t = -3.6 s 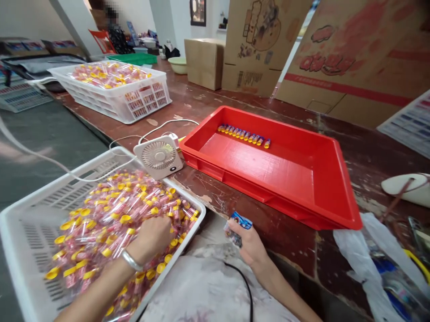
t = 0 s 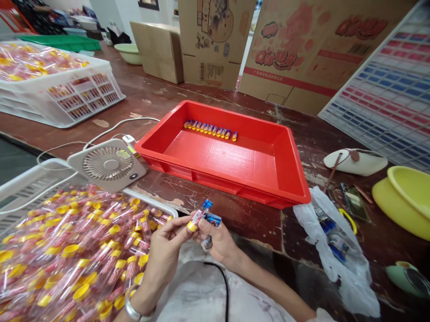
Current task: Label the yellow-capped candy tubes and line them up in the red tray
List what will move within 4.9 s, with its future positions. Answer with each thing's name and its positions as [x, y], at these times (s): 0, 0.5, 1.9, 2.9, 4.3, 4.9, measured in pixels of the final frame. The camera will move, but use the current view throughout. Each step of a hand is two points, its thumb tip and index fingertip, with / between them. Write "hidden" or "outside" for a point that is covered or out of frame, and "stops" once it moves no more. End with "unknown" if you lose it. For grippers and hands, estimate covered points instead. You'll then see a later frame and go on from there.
yellow-capped candy tube: [196, 219] [197, 217] [197, 219] [196, 218] [196, 219] [242, 134]
bunch of blue label sleeves: [212, 222] [214, 220] [215, 221] [220, 216] [220, 217] [229, 209]
left hand: [195, 226]/[194, 218] [193, 223]/[192, 216] [194, 225]/[191, 220] [191, 223]/[188, 219] [188, 219]/[190, 219] [246, 134]/[238, 138]
right hand: [199, 222]/[193, 215] [200, 218]/[195, 216] [203, 225]/[196, 216] [206, 211]/[209, 205] [207, 210]/[208, 207] [210, 210]/[211, 206]

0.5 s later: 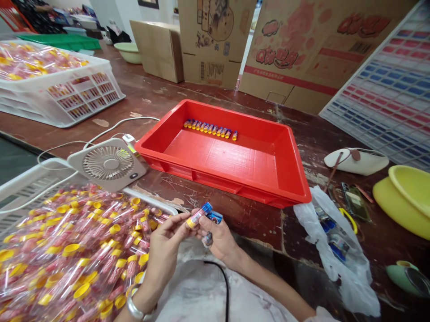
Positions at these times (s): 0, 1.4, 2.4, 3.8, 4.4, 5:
yellow-capped candy tube: [198, 216] [197, 219] [196, 217] [196, 219] [242, 133] [236, 135]
bunch of blue label sleeves: [214, 220] [215, 221] [220, 216] [221, 217] [229, 209] [232, 206]
left hand: [193, 222]/[192, 216] [194, 225]/[191, 220] [191, 222]/[189, 219] [188, 218]/[191, 218] [246, 134]/[238, 138] [243, 136]/[240, 131]
right hand: [200, 218]/[195, 216] [203, 224]/[196, 215] [206, 211]/[209, 205] [207, 209]/[208, 206] [210, 209]/[211, 205] unknown

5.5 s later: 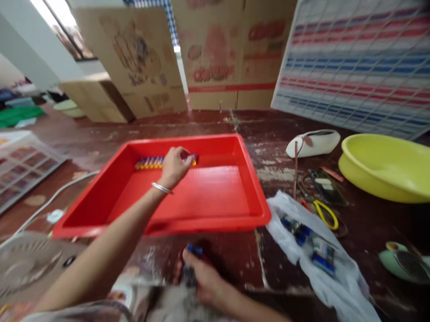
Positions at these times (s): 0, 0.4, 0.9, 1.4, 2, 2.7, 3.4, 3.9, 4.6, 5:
bunch of blue label sleeves: [192, 259] [175, 291] [156, 312] outside [162, 300] [160, 302] [158, 305] [165, 290] [158, 297] [152, 308]
left hand: [192, 159]/[189, 159] [141, 296]/[143, 294] outside/[149, 318] outside outside outside outside outside outside/[130, 320] outside/[125, 320]
right hand: [181, 248]/[176, 259] [162, 291]/[165, 283] outside/[144, 314] outside [140, 315]/[153, 302] outside/[152, 306] [135, 317]/[158, 308] [147, 287]/[163, 287] [138, 300]/[154, 300] outside/[134, 312]

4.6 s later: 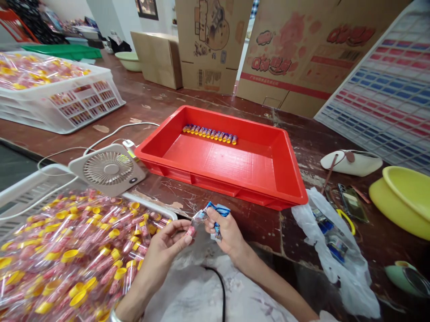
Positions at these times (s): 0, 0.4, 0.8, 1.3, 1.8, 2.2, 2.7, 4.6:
yellow-capped candy tube: [191, 231] [192, 231] [197, 230] [196, 225] [199, 218] [199, 220] [197, 221] [244, 139]
bunch of blue label sleeves: [219, 215] [215, 218] [216, 215] [215, 220] [214, 223] [214, 222] [210, 225] hidden
left hand: [193, 234]/[191, 223] [196, 235]/[189, 221] [197, 235]/[193, 222] [201, 239]/[188, 223] [193, 228]/[195, 218] [191, 225]/[189, 219] [190, 226]/[189, 222] [246, 138]/[245, 140]
right hand: [208, 209]/[212, 217] [201, 218]/[197, 218] [201, 219]/[198, 215] [200, 220]/[203, 225] [201, 219]/[198, 221] [200, 218]/[198, 217] [196, 222]/[191, 219] unknown

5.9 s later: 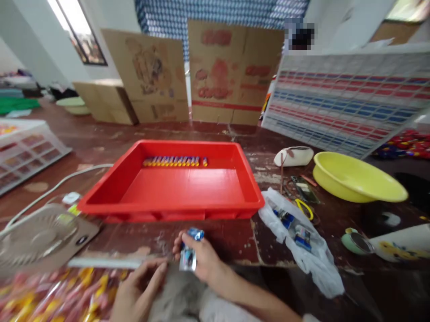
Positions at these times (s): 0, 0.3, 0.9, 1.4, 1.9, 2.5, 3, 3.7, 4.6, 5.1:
yellow-capped candy tube: hidden hidden hidden hidden hidden hidden hidden [163, 281] [164, 268] [164, 266]
bunch of blue label sleeves: [192, 245] [178, 262] [172, 271] [176, 271] [174, 266] [169, 280] [171, 272] [192, 246] [184, 255] [184, 254]
left hand: [169, 268]/[168, 266] [175, 281]/[169, 280] [165, 277]/[165, 287] outside [158, 308]/[159, 320] [147, 310]/[148, 320] outside [166, 288]/[163, 278] [163, 281]/[158, 270] [159, 278]/[162, 264]
right hand: [185, 237]/[182, 238] [168, 251]/[168, 258] [157, 274]/[160, 270] [169, 247]/[171, 257] [165, 258]/[167, 268] [151, 292]/[168, 286] [152, 284]/[168, 280] [178, 243]/[187, 251] [162, 267]/[167, 267] [167, 259]/[170, 262]

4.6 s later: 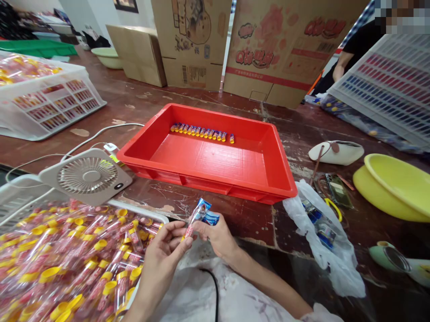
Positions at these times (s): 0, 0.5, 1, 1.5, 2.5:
yellow-capped candy tube: [192, 225] [192, 224] [191, 221] [193, 219] [210, 219]
bunch of blue label sleeves: [210, 219] [212, 219] [208, 221] [209, 220] [222, 219]
left hand: [192, 236]/[186, 225] [188, 233]/[189, 221] [189, 226]/[186, 223] [190, 225]/[187, 222] [197, 225]/[200, 218]
right hand: [191, 224]/[194, 225] [197, 219]/[197, 222] [191, 223]/[191, 225] [193, 221]/[192, 223] [212, 227]/[202, 217]

